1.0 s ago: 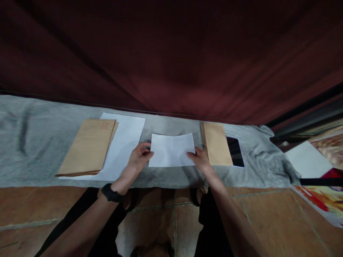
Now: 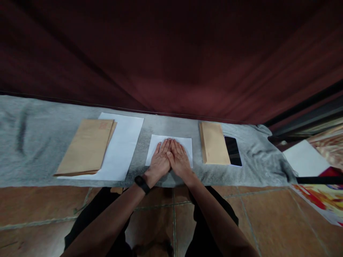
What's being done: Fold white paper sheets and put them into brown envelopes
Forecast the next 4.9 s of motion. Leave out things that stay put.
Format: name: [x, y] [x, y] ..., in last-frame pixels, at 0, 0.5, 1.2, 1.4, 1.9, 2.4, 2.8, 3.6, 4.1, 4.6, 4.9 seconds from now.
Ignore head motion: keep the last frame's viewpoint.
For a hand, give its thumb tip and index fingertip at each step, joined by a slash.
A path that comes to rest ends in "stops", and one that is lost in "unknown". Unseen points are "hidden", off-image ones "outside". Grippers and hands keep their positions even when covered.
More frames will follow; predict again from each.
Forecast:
folded white paper sheet: [170, 151] [170, 152] [170, 151] [170, 152] [170, 151] [171, 152] [171, 151] [170, 151] [172, 156] [171, 143] [173, 147]
left hand: [170, 155]/[173, 143] [164, 152]/[164, 140] [168, 151]/[170, 139] [171, 153]/[174, 142] [164, 151]/[163, 140] [160, 151]/[157, 139] [170, 157]/[174, 145] [159, 152]/[157, 140] [156, 147]/[155, 137] [160, 143]/[158, 137] [163, 150]/[161, 136]
right hand: [168, 153]/[170, 142] [173, 153]/[176, 142] [177, 152]/[179, 141] [173, 153]/[176, 142] [180, 153]/[184, 142] [183, 154]/[187, 143] [173, 157]/[174, 146] [186, 146]/[187, 138] [188, 149]/[186, 149] [189, 151]/[191, 152] [186, 158]/[187, 157]

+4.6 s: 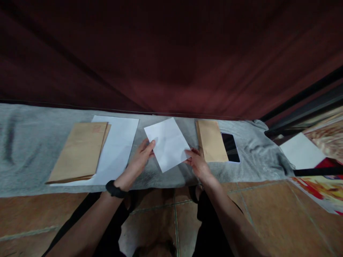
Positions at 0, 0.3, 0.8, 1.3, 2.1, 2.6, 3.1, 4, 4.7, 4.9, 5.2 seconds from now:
folded white paper sheet: [168, 143] [170, 147] [169, 151] [168, 150] [168, 151] [169, 151] [169, 150] [169, 150] [170, 147] stops
left hand: [156, 144]/[154, 138] [160, 150]/[157, 137] [157, 149]/[155, 137] [169, 160]/[168, 147] [169, 176]/[171, 159] [159, 178]/[165, 162] [155, 174]/[165, 164] [158, 155]/[159, 157] [157, 148]/[155, 153] [157, 148]/[155, 150] [157, 147]/[155, 148]
right hand: [186, 150]/[188, 151] [183, 157]/[184, 157] [187, 154]/[185, 150] [175, 158]/[176, 146] [171, 171]/[170, 156] [178, 171]/[177, 155] [181, 174]/[176, 159] [184, 154]/[183, 159] [183, 149]/[183, 152] [183, 148]/[183, 151] [183, 147]/[184, 150]

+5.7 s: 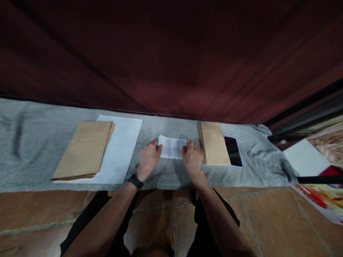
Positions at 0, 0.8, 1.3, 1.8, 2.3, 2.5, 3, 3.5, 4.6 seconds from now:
left hand: [160, 146]/[157, 148] [160, 146]/[156, 145] [176, 151]/[175, 142] [172, 152]/[170, 141] [167, 151]/[165, 140] [167, 151]/[165, 141] [168, 152]/[162, 140] stops
right hand: [185, 147]/[187, 145] [168, 154]/[171, 143] [169, 156]/[170, 144] [176, 153]/[178, 143] [179, 153]/[181, 142] [171, 155]/[174, 144] [178, 152]/[181, 142] [172, 149]/[176, 138] [181, 145]/[181, 138]

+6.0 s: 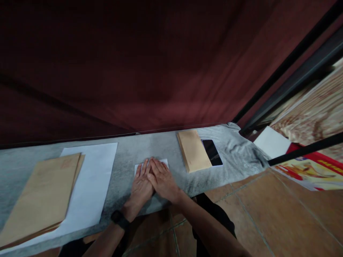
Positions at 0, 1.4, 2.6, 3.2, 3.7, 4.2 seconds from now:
folded white paper sheet: [152, 173] [153, 176] [154, 176] [155, 177] [154, 174] [159, 171]
left hand: [153, 177]/[157, 164] [139, 168]/[140, 170] [156, 183]/[149, 167] [151, 179]/[147, 165] [139, 168]/[140, 167] [147, 176]/[143, 177]
right hand: [150, 174]/[150, 161] [167, 161]/[165, 160] [162, 172]/[163, 160] [168, 163]/[166, 164] [167, 159]/[168, 161] [168, 157]/[170, 158]

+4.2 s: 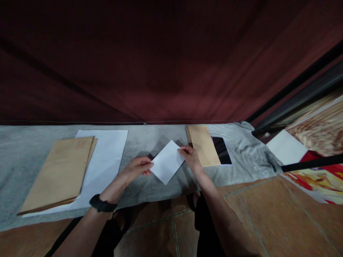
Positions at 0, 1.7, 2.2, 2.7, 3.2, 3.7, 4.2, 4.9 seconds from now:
folded white paper sheet: [167, 162] [167, 153] [163, 156] [158, 160] [161, 160] stops
left hand: [155, 165]/[152, 166] [164, 167]/[166, 169] [155, 161]/[154, 155] [146, 154]/[148, 147] [165, 171]/[162, 158] [157, 172]/[158, 158] [152, 170]/[149, 156] [161, 165]/[163, 152]
right hand: [177, 150]/[179, 151] [171, 156]/[168, 155] [171, 155]/[172, 155] [168, 170]/[172, 173] [175, 163]/[178, 171] [159, 168]/[159, 156] [168, 166]/[170, 153] [164, 163]/[164, 153]

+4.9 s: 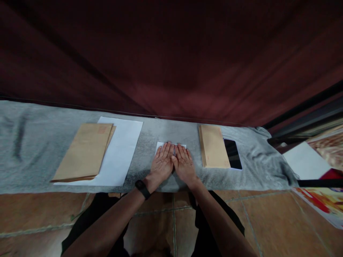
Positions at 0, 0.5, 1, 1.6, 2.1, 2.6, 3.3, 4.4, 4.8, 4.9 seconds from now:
left hand: [170, 158]/[173, 146] [165, 156]/[162, 144] unknown
right hand: [173, 157]/[174, 147] [178, 158]/[181, 147] [183, 153]/[186, 148] [187, 149]/[187, 148] [190, 158]/[184, 159] [174, 157]/[170, 150] [174, 159]/[175, 148] [179, 155]/[179, 146] [180, 154]/[179, 146] [176, 156]/[174, 147]

